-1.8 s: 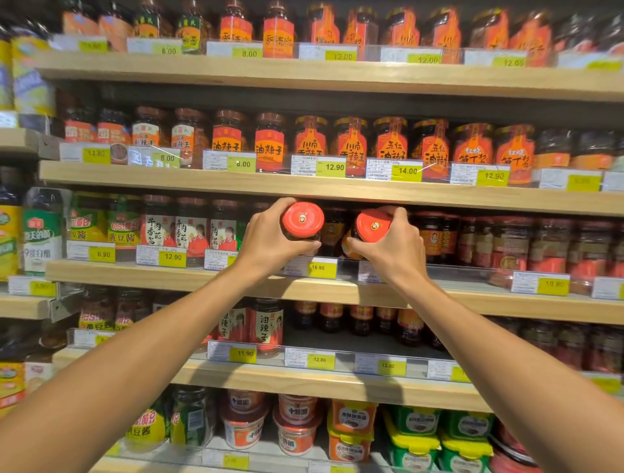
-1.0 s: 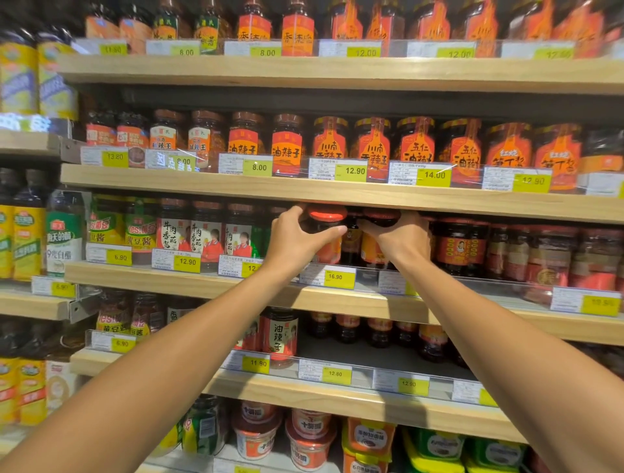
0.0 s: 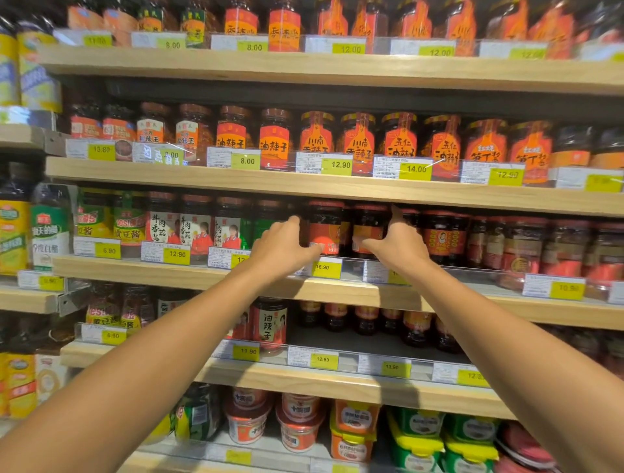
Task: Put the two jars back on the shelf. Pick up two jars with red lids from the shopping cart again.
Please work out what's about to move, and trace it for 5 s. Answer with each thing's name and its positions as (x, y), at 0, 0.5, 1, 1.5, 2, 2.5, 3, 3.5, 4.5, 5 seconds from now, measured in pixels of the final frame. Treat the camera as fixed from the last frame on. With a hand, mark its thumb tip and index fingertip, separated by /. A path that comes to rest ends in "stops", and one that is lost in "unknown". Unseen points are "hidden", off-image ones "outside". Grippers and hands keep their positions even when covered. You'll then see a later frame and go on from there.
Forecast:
left hand: (323, 246)/(299, 224) (365, 313)/(371, 286) (528, 470)/(523, 418) outside outside outside outside outside unknown
right hand: (361, 238)/(390, 247) (405, 287)/(417, 251) outside/(602, 442) outside outside unknown

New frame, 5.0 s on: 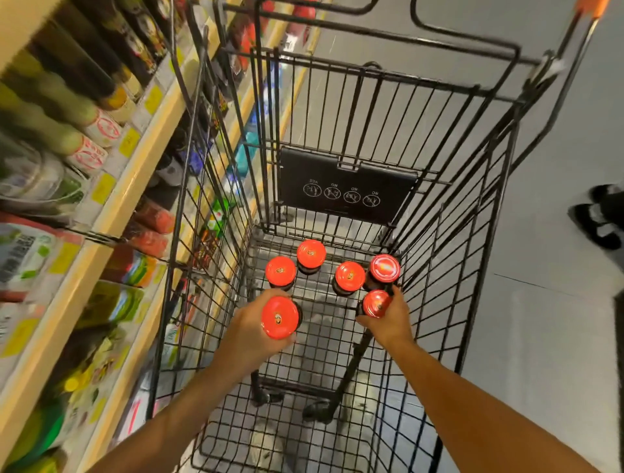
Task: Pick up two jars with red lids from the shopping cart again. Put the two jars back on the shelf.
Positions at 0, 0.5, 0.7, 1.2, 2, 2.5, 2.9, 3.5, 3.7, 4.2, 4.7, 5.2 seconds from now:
red-lidded chili sauce jar: (282, 317) (273, 325) (254, 329) outside hidden hidden hidden hidden hidden hidden hidden hidden
red-lidded chili sauce jar: (375, 305) (371, 311) (357, 320) (325, 276) hidden hidden hidden hidden hidden hidden hidden hidden
left hand: (297, 343)/(288, 298) (293, 351)/(276, 303) (278, 358)/(260, 307) outside unknown
right hand: (352, 321)/(384, 287) (350, 321)/(376, 307) (336, 334)/(361, 315) (251, 390)/(328, 258) unknown

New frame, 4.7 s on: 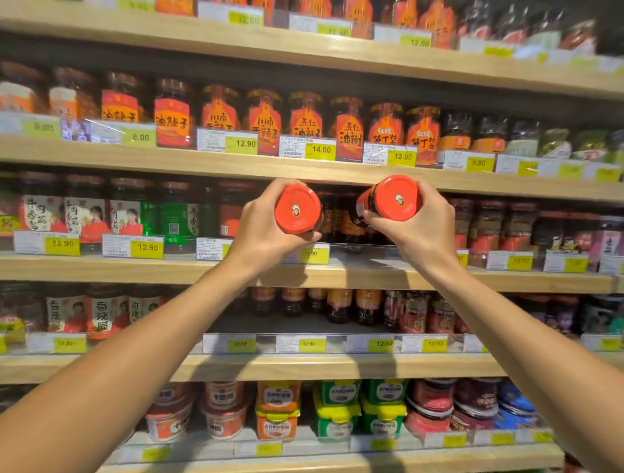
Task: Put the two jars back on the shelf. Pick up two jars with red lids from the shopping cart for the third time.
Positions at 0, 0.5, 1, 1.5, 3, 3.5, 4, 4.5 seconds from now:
red-lidded chili sauce jar: (300, 212) (318, 221) (317, 224) (316, 217) (327, 219) (330, 217) (330, 217) hidden
red-lidded chili sauce jar: (388, 202) (383, 218) (380, 219) (378, 217) (374, 218) (376, 219) (376, 219) hidden
left hand: (323, 238)/(305, 191) (338, 244)/(324, 201) (336, 240)/(308, 214) (336, 226)/(317, 203) (330, 227)/(308, 215) (342, 302)/(350, 273) (423, 453)/(434, 402) outside
right hand: (364, 210)/(392, 183) (361, 224)/(390, 203) (360, 222)/(401, 209) (363, 212)/(388, 220) (362, 226)/(385, 229) (385, 278)/(389, 247) (472, 455)/(474, 403) outside

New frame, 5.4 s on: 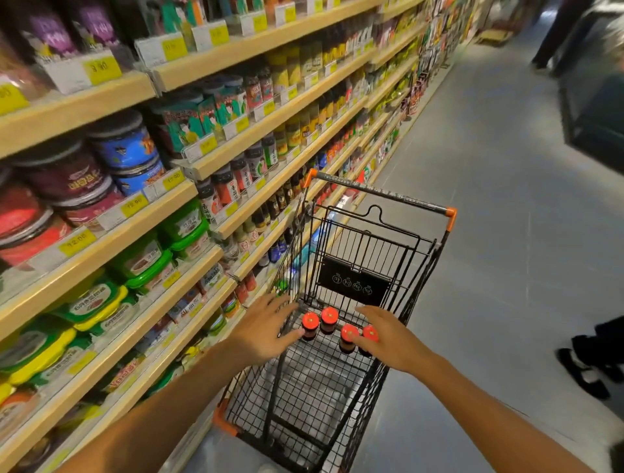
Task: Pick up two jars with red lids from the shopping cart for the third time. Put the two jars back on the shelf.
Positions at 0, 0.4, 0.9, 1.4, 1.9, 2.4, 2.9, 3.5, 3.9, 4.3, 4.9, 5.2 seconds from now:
red-lidded chili sauce jar: (310, 326) (310, 326) (310, 326) (310, 326) (310, 326) (310, 325) (311, 328) (296, 271) (244, 234) (162, 223) (12, 263) outside
red-lidded chili sauce jar: (329, 320) (329, 320) (329, 320) (327, 319) (333, 316) (334, 312) (335, 311) (338, 264) (315, 226) (256, 203) (166, 204) (74, 242)
left hand: (306, 329)/(297, 300) (302, 317)/(296, 295) (305, 316)/(302, 300) (305, 331)/(300, 311) (305, 333)/(302, 310) (309, 339)/(308, 313) (316, 338)/(313, 317) (303, 286)/(299, 257) (252, 253)/(246, 218) (174, 244)/(154, 199) (56, 290)/outside outside
right hand: (350, 334)/(352, 307) (333, 333)/(340, 313) (325, 325)/(335, 302) (322, 331)/(326, 309) (327, 324)/(335, 308) (325, 319)/(335, 304) (326, 317)/(337, 302) (325, 273)/(340, 252) (295, 240)/(316, 210) (229, 225)/(254, 183) (141, 246)/(153, 174) (47, 300)/(55, 211)

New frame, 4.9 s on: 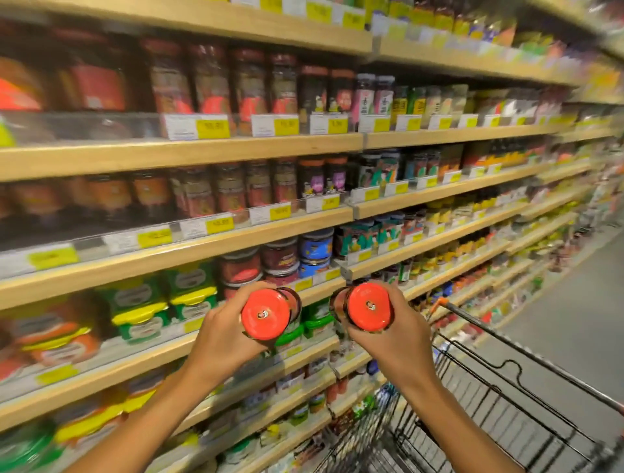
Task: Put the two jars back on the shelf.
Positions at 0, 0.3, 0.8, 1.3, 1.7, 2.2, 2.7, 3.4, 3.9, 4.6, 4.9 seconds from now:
red-lidded chili sauce jar: (270, 312) (207, 329) outside outside outside outside outside outside outside stops
red-lidded chili sauce jar: (364, 306) (316, 315) (166, 300) (0, 282) outside outside outside (14, 212) (3, 212) (10, 220) (15, 219)
left hand: (280, 337)/(272, 287) (226, 356)/(208, 299) (15, 370)/outside outside outside outside outside outside outside outside outside
right hand: (340, 330)/(366, 286) (293, 346)/(318, 295) (128, 346)/(166, 277) outside outside outside outside outside/(14, 187) outside/(12, 209) outside/(30, 197) outside/(23, 200)

